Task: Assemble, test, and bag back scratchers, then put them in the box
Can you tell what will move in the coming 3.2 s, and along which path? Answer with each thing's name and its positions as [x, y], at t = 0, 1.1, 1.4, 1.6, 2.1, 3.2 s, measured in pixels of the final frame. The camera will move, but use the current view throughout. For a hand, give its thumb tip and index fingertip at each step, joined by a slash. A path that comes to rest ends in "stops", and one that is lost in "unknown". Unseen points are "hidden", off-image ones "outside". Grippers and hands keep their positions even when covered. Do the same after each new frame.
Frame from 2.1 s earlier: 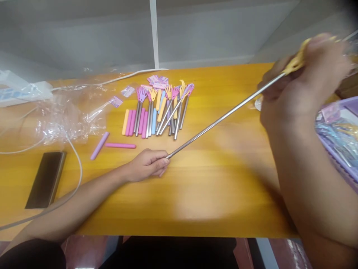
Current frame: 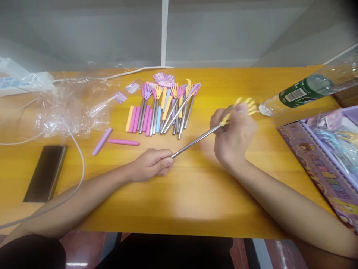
yellow telescopic back scratcher: [196, 141] [175, 149] [177, 148] [178, 149] [185, 141] [245, 112]
left hand: [174, 160]/[166, 171] [175, 154]/[167, 165] [176, 154]/[166, 165] [177, 153]/[166, 164] [175, 151]/[166, 163] [177, 156]/[165, 168]
right hand: [234, 109]/[218, 131] [183, 135]/[190, 153] [186, 134]/[193, 154] [187, 133]/[195, 152] [203, 115]/[211, 137] unknown

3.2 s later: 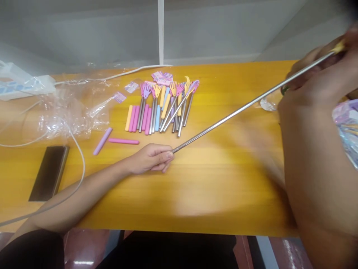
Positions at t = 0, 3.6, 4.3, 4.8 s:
yellow telescopic back scratcher: [243, 108] [264, 118] [217, 127] [177, 153]

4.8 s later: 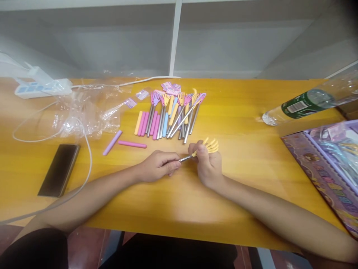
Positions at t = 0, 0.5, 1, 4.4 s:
yellow telescopic back scratcher: [185, 158] [185, 158] [182, 156] [274, 151]

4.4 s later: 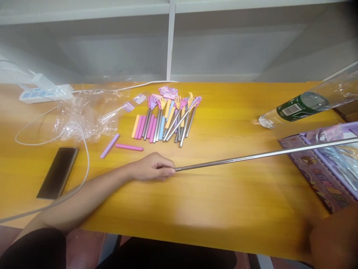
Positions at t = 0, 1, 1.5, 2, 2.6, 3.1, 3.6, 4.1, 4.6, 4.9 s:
yellow telescopic back scratcher: [266, 155] [256, 131] [241, 133] [215, 141] [196, 151] [177, 161] [176, 162] [179, 162] [179, 161] [179, 158]
left hand: [178, 173]/[165, 180] [175, 166]/[165, 175] [174, 166]/[165, 174] [175, 165]/[165, 173] [175, 166]/[166, 174] [177, 166]/[166, 174] [178, 167]/[168, 175] [179, 171]/[171, 174] [177, 168]/[171, 177] [177, 165]/[174, 174]

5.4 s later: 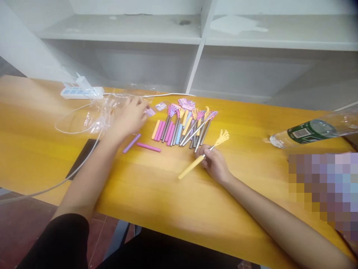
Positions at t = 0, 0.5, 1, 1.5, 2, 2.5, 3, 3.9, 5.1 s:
yellow telescopic back scratcher: [204, 155] [206, 154] [211, 155] [217, 158] [220, 155] [211, 160] [200, 163] [201, 163] [201, 160]
clear plastic bag with purple label: [138, 117] [161, 120] [192, 124] [201, 138] [199, 143] [184, 135] [183, 129] [185, 129] [186, 129]
right hand: [204, 148]/[204, 158] [206, 147]/[204, 157] [211, 148]/[206, 155] [209, 150]/[208, 151] [205, 152]/[210, 153] [210, 157]/[201, 160] [200, 163]/[193, 168] [201, 163]/[191, 166] [201, 160]/[192, 163]

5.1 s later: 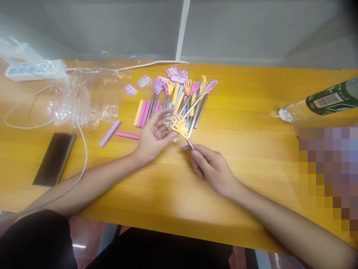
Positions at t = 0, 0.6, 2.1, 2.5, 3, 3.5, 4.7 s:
yellow telescopic back scratcher: [192, 149] [193, 148] [191, 149] [190, 152] [192, 151] [191, 149] [185, 138]
clear plastic bag with purple label: [172, 111] [172, 110] [173, 110] [173, 111] [174, 111] [177, 112] [165, 108]
left hand: [181, 135]/[174, 111] [179, 133]/[170, 108] [174, 128]/[170, 116] [170, 123]/[171, 116] [174, 129]/[176, 119] [186, 143]/[188, 137] [183, 137]/[169, 134]
right hand: [192, 150]/[182, 151] [192, 151]/[183, 150] [192, 152]/[183, 152] [191, 156]/[183, 154] [192, 155]/[185, 155] [190, 153]/[186, 154] [192, 161]/[188, 147]

